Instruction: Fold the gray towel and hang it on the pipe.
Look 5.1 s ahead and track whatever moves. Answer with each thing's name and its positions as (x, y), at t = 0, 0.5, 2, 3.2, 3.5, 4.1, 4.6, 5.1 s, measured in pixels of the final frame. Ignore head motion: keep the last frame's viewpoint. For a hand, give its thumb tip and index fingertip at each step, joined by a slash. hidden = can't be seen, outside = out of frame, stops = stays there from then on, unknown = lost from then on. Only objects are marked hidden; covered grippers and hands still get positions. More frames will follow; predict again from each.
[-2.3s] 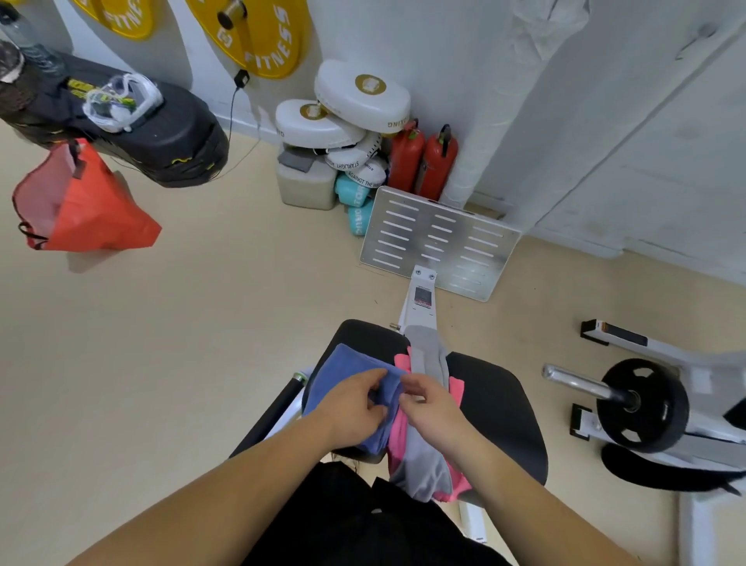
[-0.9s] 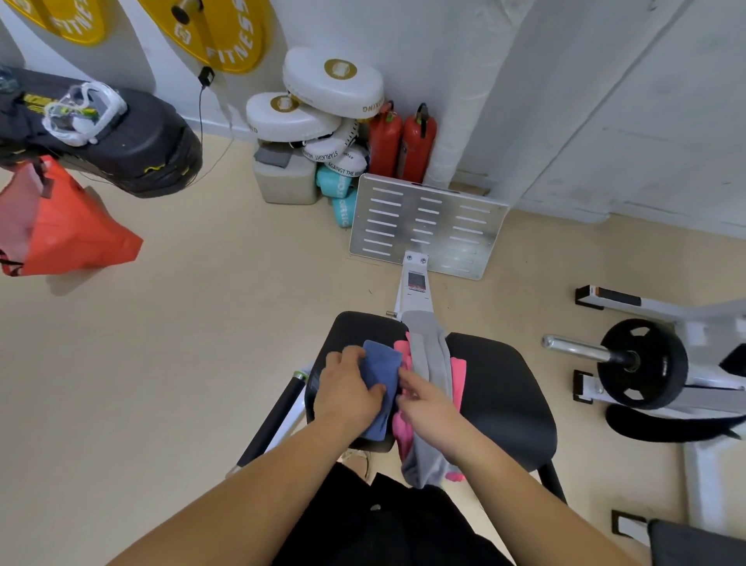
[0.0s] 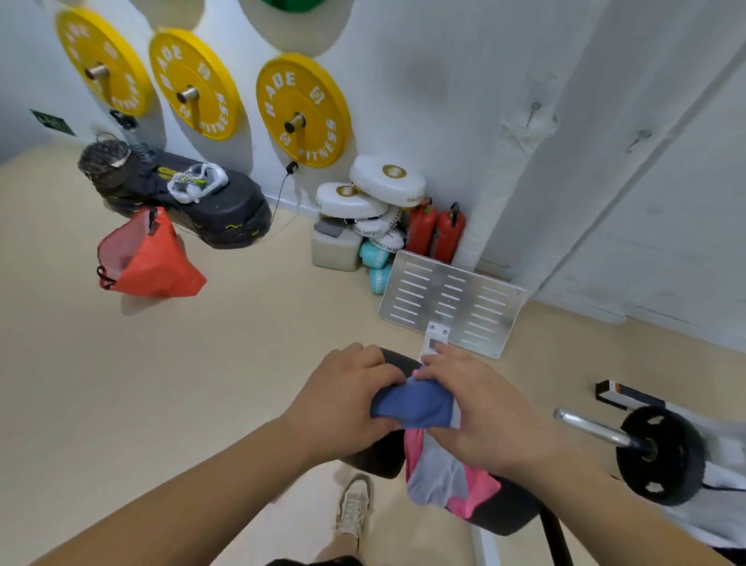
blue towel: (413, 404) (233, 354) (351, 32) outside outside outside outside outside
left hand: (404, 423)/(403, 386) (206, 385)/(186, 335) (315, 8)/outside outside outside outside outside outside
right hand: (425, 423)/(410, 377) (266, 374)/(280, 321) (370, 10)/(385, 1) outside outside outside outside outside

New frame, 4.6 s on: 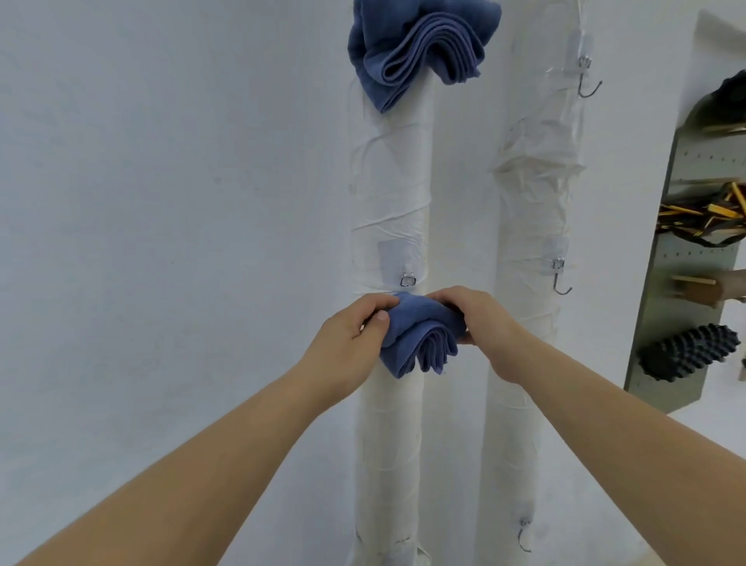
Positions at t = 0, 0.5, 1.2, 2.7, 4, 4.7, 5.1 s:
blue towel: (420, 331) (397, 327) (410, 356) stops
left hand: (379, 315)/(401, 302) (336, 336)/(341, 309) outside unknown
right hand: (430, 314)/(422, 326) (428, 301)/(417, 301) outside unknown

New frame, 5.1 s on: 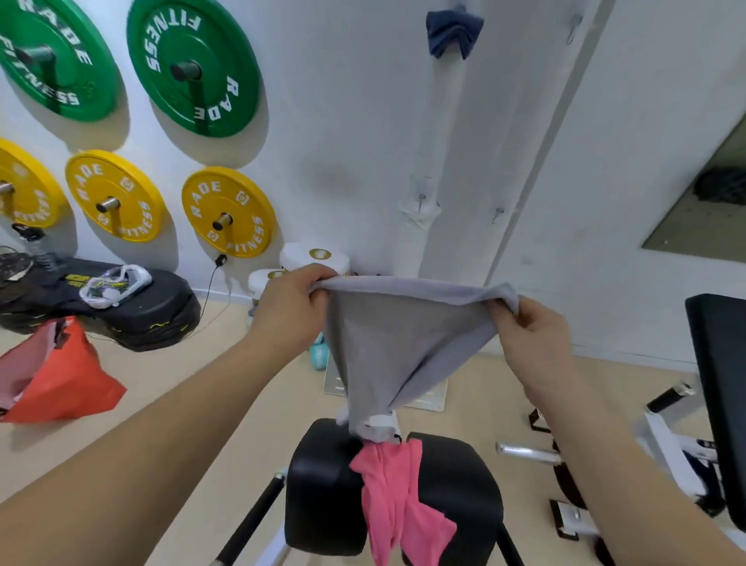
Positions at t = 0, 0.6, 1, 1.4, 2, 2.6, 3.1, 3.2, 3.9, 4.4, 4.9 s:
gray towel: (396, 336) (398, 457) (388, 542) (403, 550) (405, 457) (391, 470) (391, 452) (390, 450) (430, 438) (441, 359) (432, 377)
left hand: (317, 288)/(336, 277) (302, 441)/(316, 438) (277, 537)/(292, 543) (312, 547)/(319, 561) (351, 399)/(355, 405) (343, 424)/(347, 428) (345, 410)/(352, 405) (345, 406)/(350, 402) (371, 399)/(356, 395) (373, 343)/(369, 342) (367, 345)/(369, 342)
right hand: (494, 296)/(493, 323) (490, 476)/(485, 498) (472, 549)/outside outside (472, 431)/(468, 441) (442, 441)/(440, 446) (442, 427)/(439, 424) (443, 427)/(443, 427) (512, 419)/(513, 413) (516, 356)/(521, 359) (506, 345)/(502, 348)

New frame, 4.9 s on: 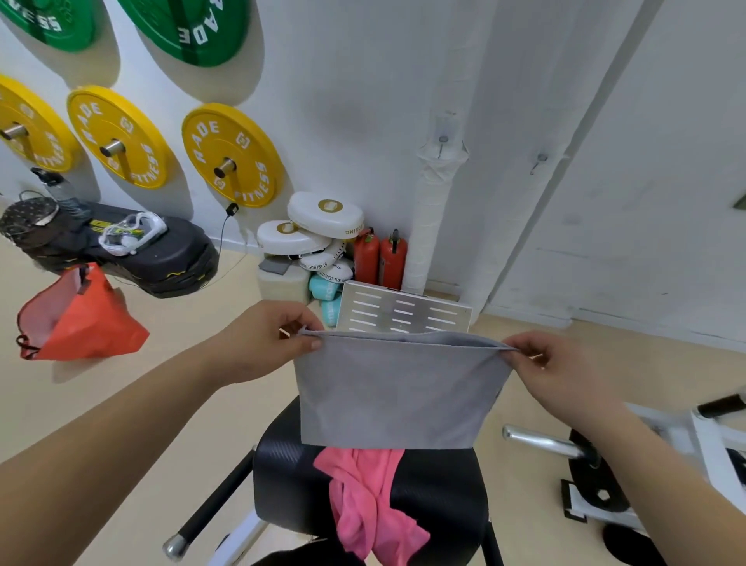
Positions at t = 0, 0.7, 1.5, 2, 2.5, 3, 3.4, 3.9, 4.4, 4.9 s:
gray towel: (396, 389) (372, 437) (369, 461) (370, 462) (369, 456) (282, 446) (301, 444) (298, 449) (298, 444) (316, 440)
left hand: (317, 341)/(318, 339) (290, 454)/(283, 451) (305, 409)/(312, 414) (322, 429)/(311, 417) (311, 430)/(299, 433) (239, 405)/(227, 410) (302, 436)/(309, 420) (281, 444)/(281, 424) (282, 445)/(269, 441) (321, 437)/(319, 422)
right hand: (504, 350)/(497, 355) (460, 471)/(459, 472) (449, 453)/(447, 456) (437, 450)/(435, 449) (433, 460)/(440, 462) (348, 444)/(346, 442) (345, 454)/(343, 437) (310, 456)/(323, 426) (284, 471)/(317, 428) (332, 463)/(316, 451)

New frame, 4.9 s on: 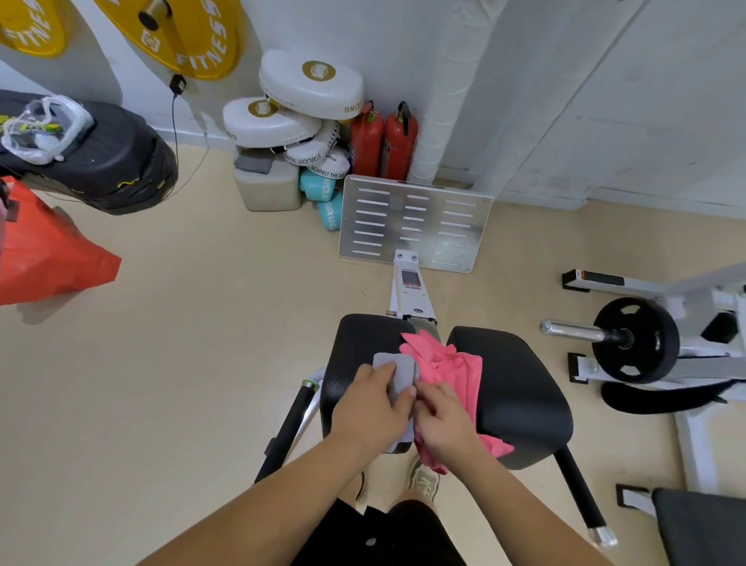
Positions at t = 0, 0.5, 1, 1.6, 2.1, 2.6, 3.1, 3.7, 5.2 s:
gray towel: (397, 385) (401, 380) (446, 479) (209, 524) outside outside outside outside outside
left hand: (408, 384)/(395, 364) (410, 380)/(377, 380) (443, 498)/(431, 456) outside/(176, 483) outside outside outside outside outside
right hand: (420, 405)/(400, 397) (436, 440)/(426, 397) (446, 502)/(432, 447) (251, 493)/(264, 418) outside (21, 26)/outside outside outside outside

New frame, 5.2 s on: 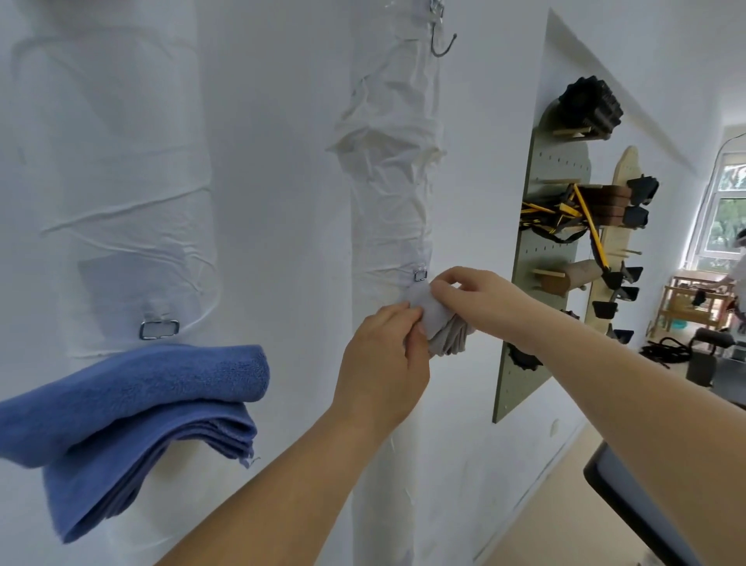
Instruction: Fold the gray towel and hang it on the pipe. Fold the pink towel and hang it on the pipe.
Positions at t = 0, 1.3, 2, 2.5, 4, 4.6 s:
gray towel: (438, 319) (422, 371) hidden hidden hidden hidden
left hand: (417, 325)/(426, 314) outside unknown
right hand: (435, 282)/(428, 291) outside unknown

